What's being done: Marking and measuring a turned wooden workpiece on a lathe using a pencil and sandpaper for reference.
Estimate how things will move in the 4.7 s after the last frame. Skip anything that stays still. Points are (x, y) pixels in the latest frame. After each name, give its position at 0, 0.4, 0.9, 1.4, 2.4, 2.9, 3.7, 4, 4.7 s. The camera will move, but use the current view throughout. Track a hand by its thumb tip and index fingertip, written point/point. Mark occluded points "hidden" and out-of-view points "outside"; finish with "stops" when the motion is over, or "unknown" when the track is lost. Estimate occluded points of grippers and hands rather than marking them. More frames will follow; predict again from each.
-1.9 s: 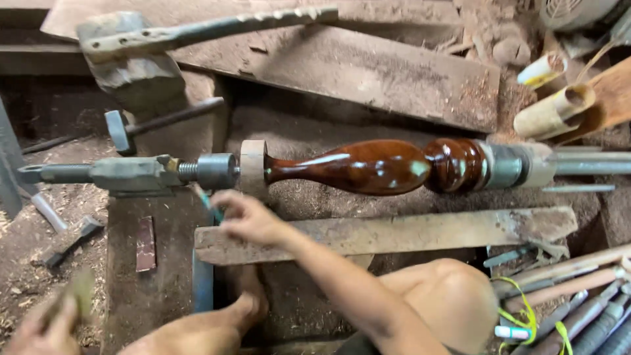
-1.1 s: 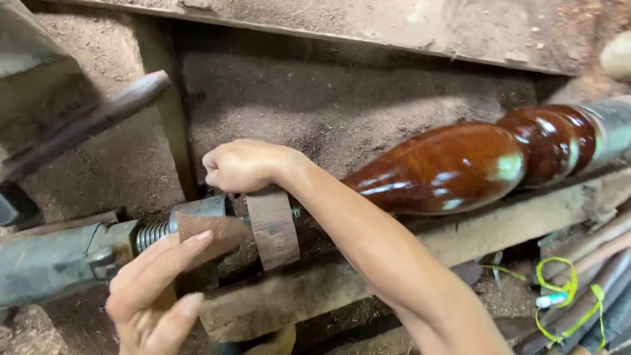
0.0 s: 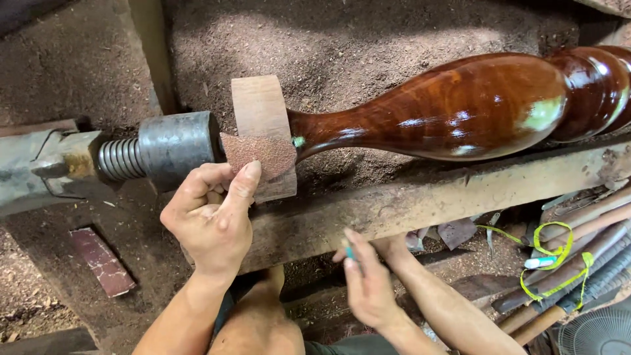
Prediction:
teal pencil: (349, 251) (388, 185) (341, 150) (339, 148) (384, 187) (292, 228) (342, 194) (357, 192) (294, 139)
right hand: (351, 262)/(350, 235) (368, 186)/(373, 167) (297, 149)/(323, 129) (295, 147)/(321, 125) (344, 174)/(347, 154) (277, 218)/(279, 207) (310, 183)/(319, 183) (337, 179)/(343, 174) (257, 141)/(268, 138)

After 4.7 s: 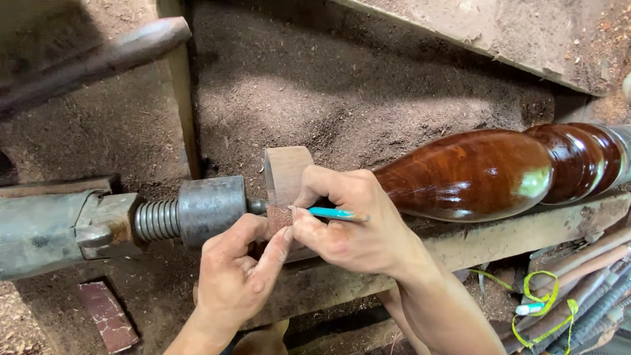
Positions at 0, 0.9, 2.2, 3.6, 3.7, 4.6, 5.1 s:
teal pencil: (330, 213) (352, 218) (345, 219) (379, 248) (420, 215) (261, 168) (380, 227)
petal-shaped sandpaper template: (280, 219) (287, 223) (281, 224) (292, 227) (291, 230) (177, 225) (306, 209)
left hand: (285, 234)/(273, 237) (282, 231)/(275, 232) (282, 231)/(273, 237) (284, 232)/(273, 238) (278, 236)/(269, 243) (145, 240)/(132, 239) (289, 218)/(280, 196)
right hand: (297, 215)/(307, 211) (315, 218)/(328, 215) (316, 218)/(330, 215) (351, 239)/(356, 244) (380, 200)/(381, 201) (254, 170)/(250, 167) (310, 244)/(331, 225)

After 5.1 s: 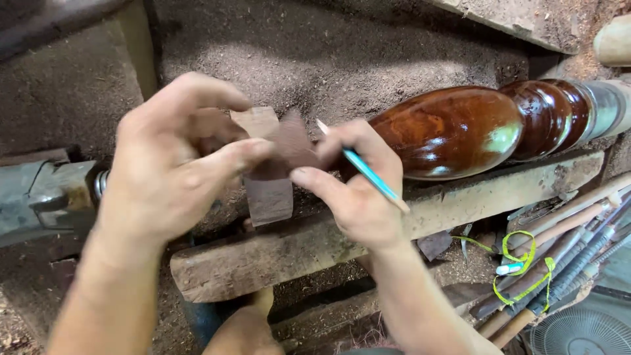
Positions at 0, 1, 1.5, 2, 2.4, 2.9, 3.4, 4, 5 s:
teal pencil: (363, 167) (357, 183) (356, 179) (356, 179) (357, 182) (397, 250) (314, 234) (323, 230) (334, 233)
petal-shaped sandpaper template: (286, 150) (288, 162) (288, 160) (289, 161) (288, 163) (292, 165) stops
left hand: (268, 158)/(258, 136) (269, 169)/(252, 173) (269, 170)/(251, 171) (270, 170)/(255, 174) (269, 172)/(256, 179) stops
right hand: (291, 187)/(312, 167) (302, 178)/(322, 168) (306, 176)/(325, 170) (305, 176)/(325, 170) (303, 180)/(323, 172) (346, 202)/(346, 183) (287, 221)/(293, 209) (290, 214)/(299, 208) (305, 212)/(313, 209)

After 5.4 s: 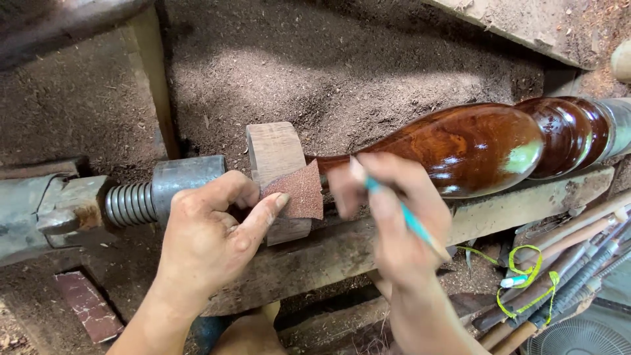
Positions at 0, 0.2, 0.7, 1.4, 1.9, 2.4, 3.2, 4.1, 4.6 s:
teal pencil: (402, 210) (289, 133) (294, 171) (321, 169) (323, 169) (323, 174) (306, 235) (321, 222) (313, 226)
petal-shaped sandpaper template: (297, 193) (296, 204) (291, 231) (296, 223) (297, 215) (296, 213) hidden hidden hidden
left hand: (277, 198)/(256, 210) (279, 203)/(259, 200) (276, 225)/(264, 217) (280, 225)/(264, 217) (281, 226)/(267, 217) (279, 228)/(267, 220) (270, 231)/(260, 219) (272, 233)/(263, 220) (275, 230)/(264, 218)
right hand: (353, 189)/(346, 180) (261, 126)/(263, 114) (270, 152)/(260, 135) (285, 198)/(289, 153) (291, 226)/(296, 158) (291, 232)/(298, 162) (265, 236)/(289, 232) (271, 226)/(294, 227) (276, 223)/(306, 222)

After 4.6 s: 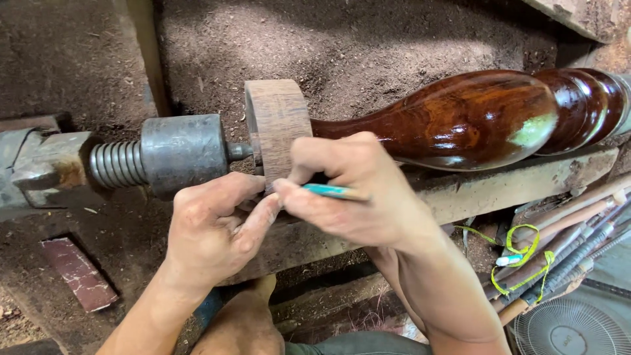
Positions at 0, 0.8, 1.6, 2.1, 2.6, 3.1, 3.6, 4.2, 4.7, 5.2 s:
teal pencil: (323, 190) (422, 192) (418, 141) (387, 127) (379, 133) (373, 131) (373, 125) (363, 196) (398, 142) (404, 133)
petal-shaped sandpaper template: hidden hidden (313, 122) (285, 143) (286, 143) (282, 143) (282, 140) (282, 143) (280, 145) (278, 149)
left hand: (280, 198)/(268, 186) (264, 212)/(261, 194) (279, 138)/(257, 125) (265, 155)/(257, 165) (271, 155)/(263, 161) (273, 154)/(263, 166) (271, 152)/(263, 157) (272, 150)/(261, 158) (271, 152)/(260, 160) (268, 156)/(256, 162)
right hand: (284, 185)/(315, 187) (324, 183)/(321, 157) (333, 147)/(357, 121) (324, 132)/(351, 111) (317, 143)/(339, 124) (314, 144)/(335, 120) (320, 138)/(342, 115) (326, 190)/(330, 179) (352, 140)/(353, 141) (347, 129)/(351, 136)

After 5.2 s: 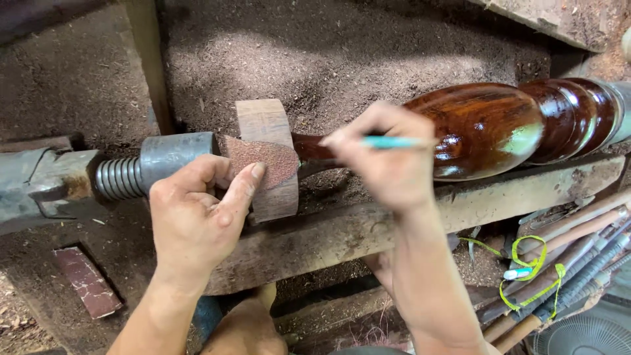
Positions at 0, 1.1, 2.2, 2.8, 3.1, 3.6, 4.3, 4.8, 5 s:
teal pencil: (380, 142) (344, 193) (339, 212) (330, 198) (386, 163) (359, 168) (353, 164) stops
petal-shaped sandpaper template: (262, 161) (264, 202) (261, 200) (294, 168) (313, 150) (289, 162) (286, 161) stops
left hand: (253, 167)/(243, 173) (257, 209)/(242, 200) (255, 208)/(238, 201) (271, 197)/(268, 168) (276, 173)/(252, 151) (268, 164)/(259, 155) (259, 163)/(250, 155) (259, 166)/(250, 174) (257, 166)/(249, 175)
right hand: (325, 140)/(330, 146) (316, 188)/(319, 179) (304, 206)/(309, 205) (280, 220)/(291, 183) (307, 181)/(346, 152) (303, 168)/(332, 154) (300, 166)/(335, 153) stops

